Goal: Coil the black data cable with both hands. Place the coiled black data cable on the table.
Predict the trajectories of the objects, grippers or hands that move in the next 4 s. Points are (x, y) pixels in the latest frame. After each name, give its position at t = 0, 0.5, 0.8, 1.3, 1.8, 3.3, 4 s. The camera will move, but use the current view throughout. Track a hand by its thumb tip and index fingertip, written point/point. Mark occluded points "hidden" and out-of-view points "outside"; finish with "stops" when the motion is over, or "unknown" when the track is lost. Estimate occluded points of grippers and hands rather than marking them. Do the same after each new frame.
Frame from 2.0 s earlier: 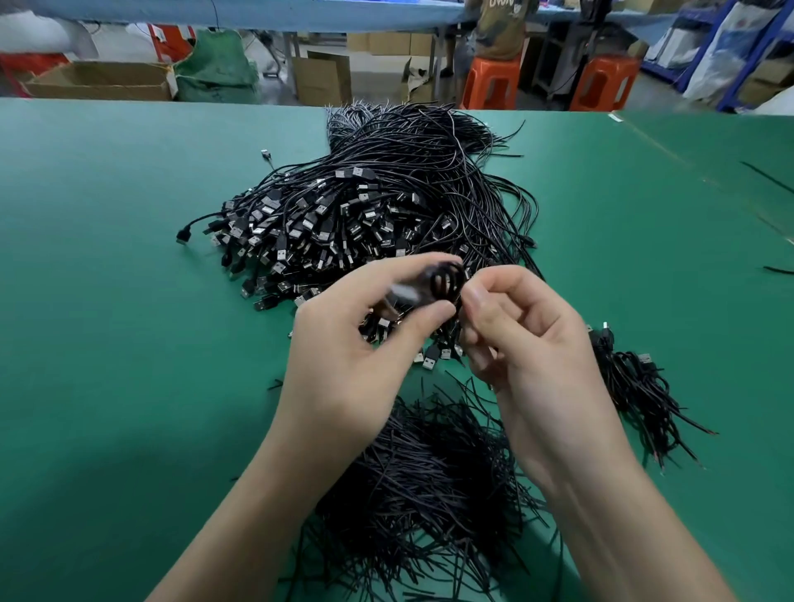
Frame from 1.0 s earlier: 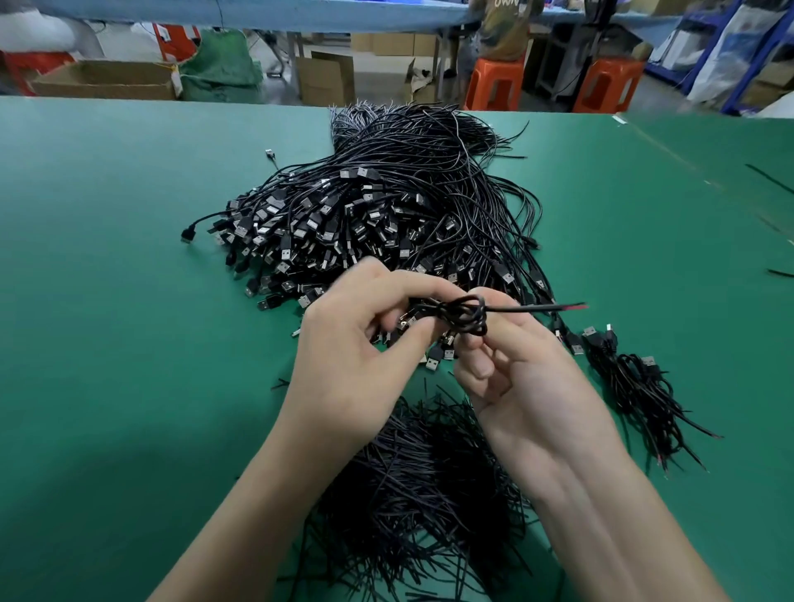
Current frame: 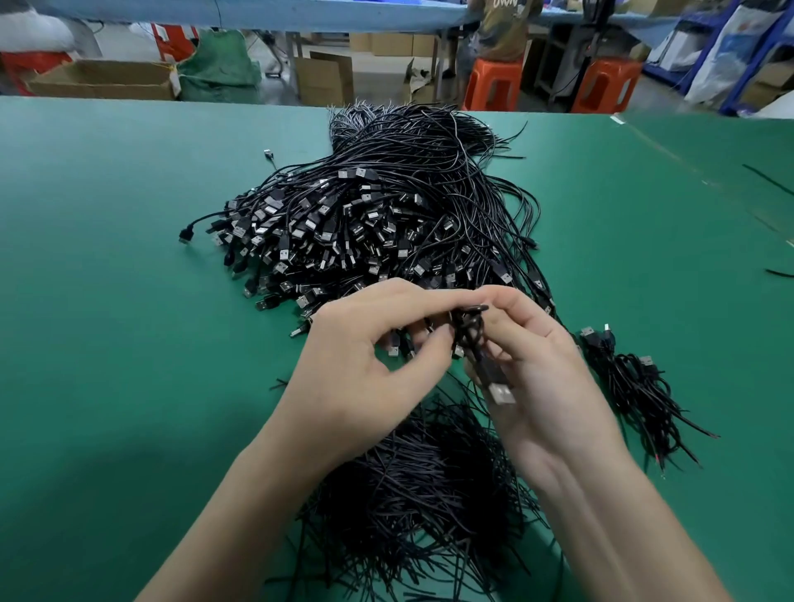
black USB data cable: (471, 333) (458, 292) (462, 318) (455, 299) (477, 301) hidden hidden
left hand: (440, 327)/(483, 295) (448, 327)/(447, 249) (424, 313)/(464, 281) (463, 325)/(454, 309) (436, 328)/(453, 287) (378, 240)/(364, 267) (534, 434)/(462, 430)
right hand: (464, 310)/(460, 302) (464, 292)/(474, 299) (451, 322)/(450, 301) (457, 298)/(460, 308) (449, 325)/(446, 319) (531, 318)/(550, 347) (470, 297)/(444, 335)

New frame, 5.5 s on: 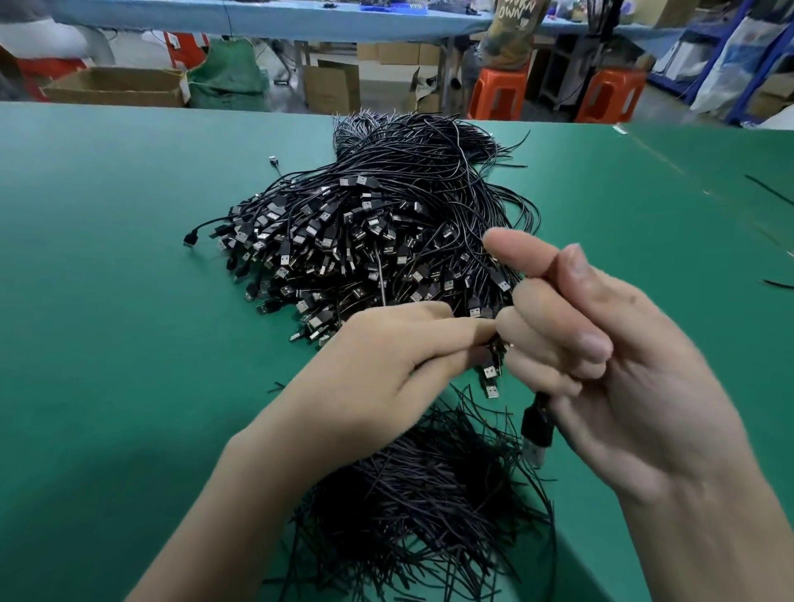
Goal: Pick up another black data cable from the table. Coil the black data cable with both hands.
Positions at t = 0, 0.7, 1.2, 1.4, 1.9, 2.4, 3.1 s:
black USB data cable: (538, 403) (504, 286) (463, 365) (551, 390) (453, 322) (525, 331) (450, 324)
left hand: (478, 343)/(499, 371) (464, 314)/(445, 343) (444, 265)/(462, 285) (468, 328)/(497, 348) (454, 295)/(431, 312) (463, 356)/(502, 378) (445, 306)/(442, 287)
right hand: (515, 276)/(445, 266) (476, 283)/(450, 306) (457, 323)/(420, 399) (597, 240)/(552, 246) (464, 296)/(452, 376) (552, 252)/(503, 268) (448, 337)/(422, 392)

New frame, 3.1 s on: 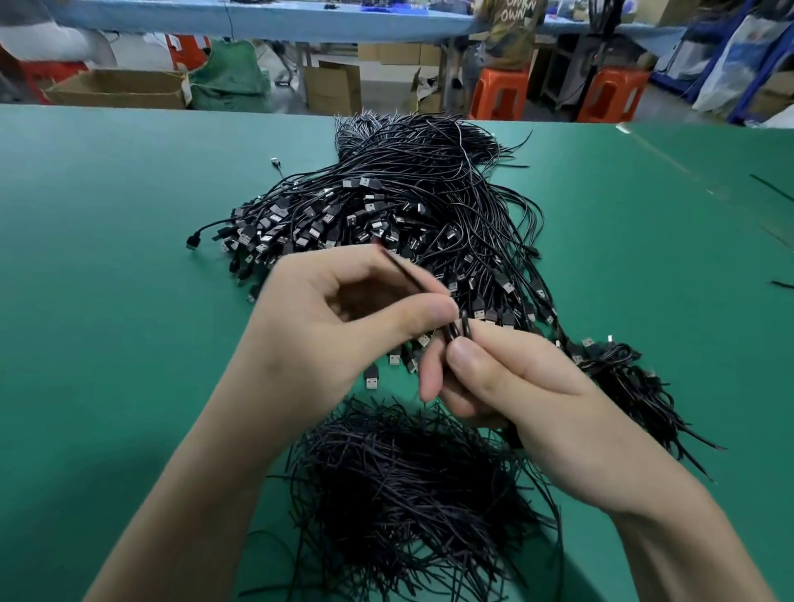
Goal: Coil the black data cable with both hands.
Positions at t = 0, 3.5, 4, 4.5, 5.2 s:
black USB data cable: (457, 329) (448, 315) (435, 298) (438, 282) (487, 281)
left hand: (452, 311)/(448, 291) (460, 289)/(472, 307) (439, 299)/(465, 274) (464, 301)/(474, 286) (449, 412)/(402, 424)
right hand: (455, 342)/(428, 398) (455, 308)/(462, 362) (437, 322)/(444, 376) (450, 314)/(453, 368) (489, 294)/(505, 350)

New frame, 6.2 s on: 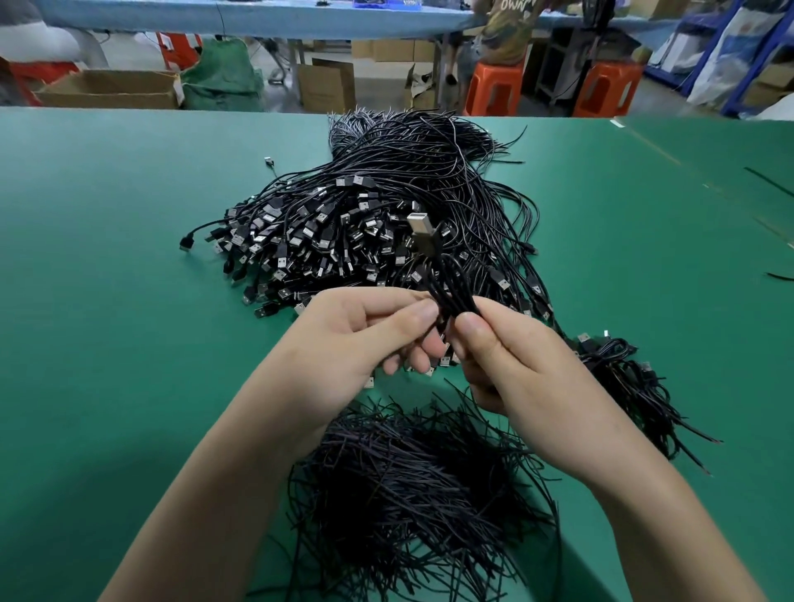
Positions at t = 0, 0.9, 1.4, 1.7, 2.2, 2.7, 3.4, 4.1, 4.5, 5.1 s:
black USB data cable: (452, 295) (453, 306) (439, 299) (431, 310) (447, 329) (480, 306) (496, 337) (456, 307) (494, 305) (457, 306)
black twist tie: (439, 313) (459, 330) (456, 321) (451, 301) (457, 321) hidden hidden hidden hidden hidden
left hand: (434, 307)/(456, 336) (451, 335)/(460, 333) (443, 310)/(457, 333) (434, 293)/(446, 318) (457, 313)/(441, 350) (442, 306)/(475, 285) (456, 303)/(484, 292) (462, 335)/(462, 273) (458, 308)/(490, 282) (457, 330)/(436, 244)
right hand: (456, 313)/(467, 365) (456, 339)/(467, 401) (452, 326)/(479, 405) (451, 314)/(420, 364) (461, 304)/(474, 323) (485, 286)/(485, 309) (482, 290)/(484, 307) (471, 281)/(480, 316) (483, 294)/(490, 302) (470, 288)/(482, 320)

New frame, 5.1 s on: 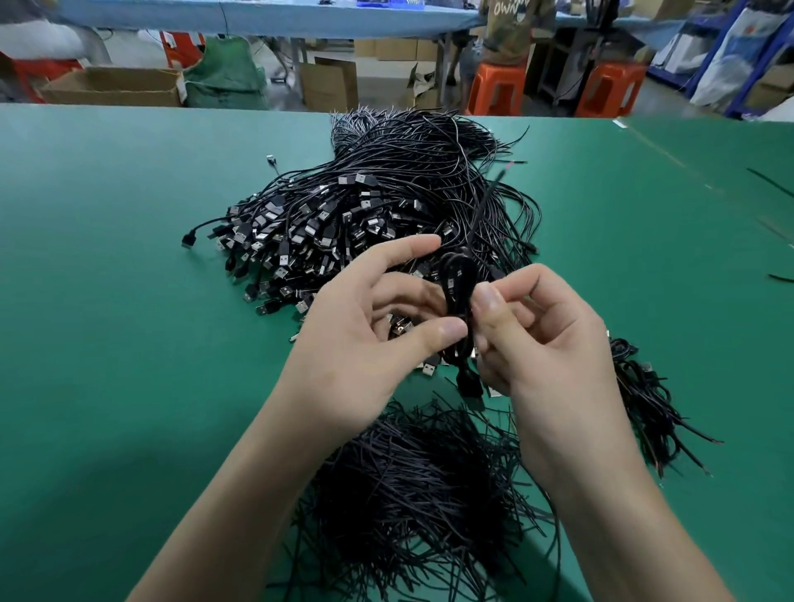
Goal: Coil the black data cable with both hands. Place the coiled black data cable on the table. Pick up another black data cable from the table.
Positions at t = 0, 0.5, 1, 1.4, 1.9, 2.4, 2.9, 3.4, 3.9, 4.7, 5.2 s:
black USB data cable: (459, 304) (501, 334) (558, 317) (623, 370) hidden hidden hidden hidden hidden hidden hidden
black USB data cable: hidden hidden hidden hidden (499, 304) (503, 330) (437, 336) (430, 344) (584, 300) (524, 349) (468, 346)
left hand: (458, 327)/(439, 242) (449, 311)/(488, 303) (407, 254)/(429, 219) (373, 207)/(364, 200) (488, 321)/(497, 311) (459, 333)/(419, 363) (393, 268)/(428, 250) (382, 285)/(406, 260) (498, 358)/(494, 362) (461, 327)/(494, 339) (460, 317)/(429, 333)
right hand: (472, 285)/(484, 318) (478, 306)/(470, 316) (542, 305)/(549, 277) (618, 339)/(620, 327) (519, 274)/(443, 312) (495, 291)/(501, 311) (427, 345)/(470, 451) (422, 373)/(471, 469) (629, 231)/(577, 253) (522, 273)/(501, 300) (471, 316)/(437, 392)

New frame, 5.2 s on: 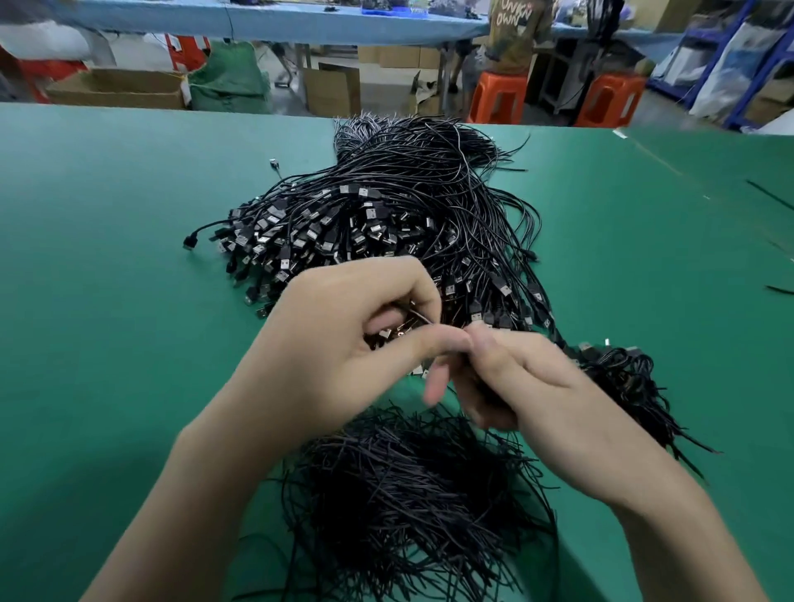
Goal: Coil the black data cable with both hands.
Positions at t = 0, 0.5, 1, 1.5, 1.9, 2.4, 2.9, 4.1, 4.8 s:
black USB data cable: (469, 354) (553, 321) (464, 333) (476, 361) (466, 358) (430, 340) (434, 334) (466, 360) (471, 303)
left hand: (461, 324)/(430, 340) (485, 360)/(529, 388) (458, 330)/(446, 343) (453, 327)/(478, 324) (445, 303)/(437, 315) (430, 285)/(443, 289) (425, 284)/(439, 289) (439, 331)/(409, 372) (458, 292)/(470, 378)
right hand: (472, 323)/(438, 398) (576, 255)/(526, 290) (459, 321)/(436, 383) (457, 360)/(410, 398) (453, 325)/(442, 343) (444, 308)/(431, 345) (419, 339)/(402, 381) (421, 358)/(444, 358) (468, 292)/(425, 303)

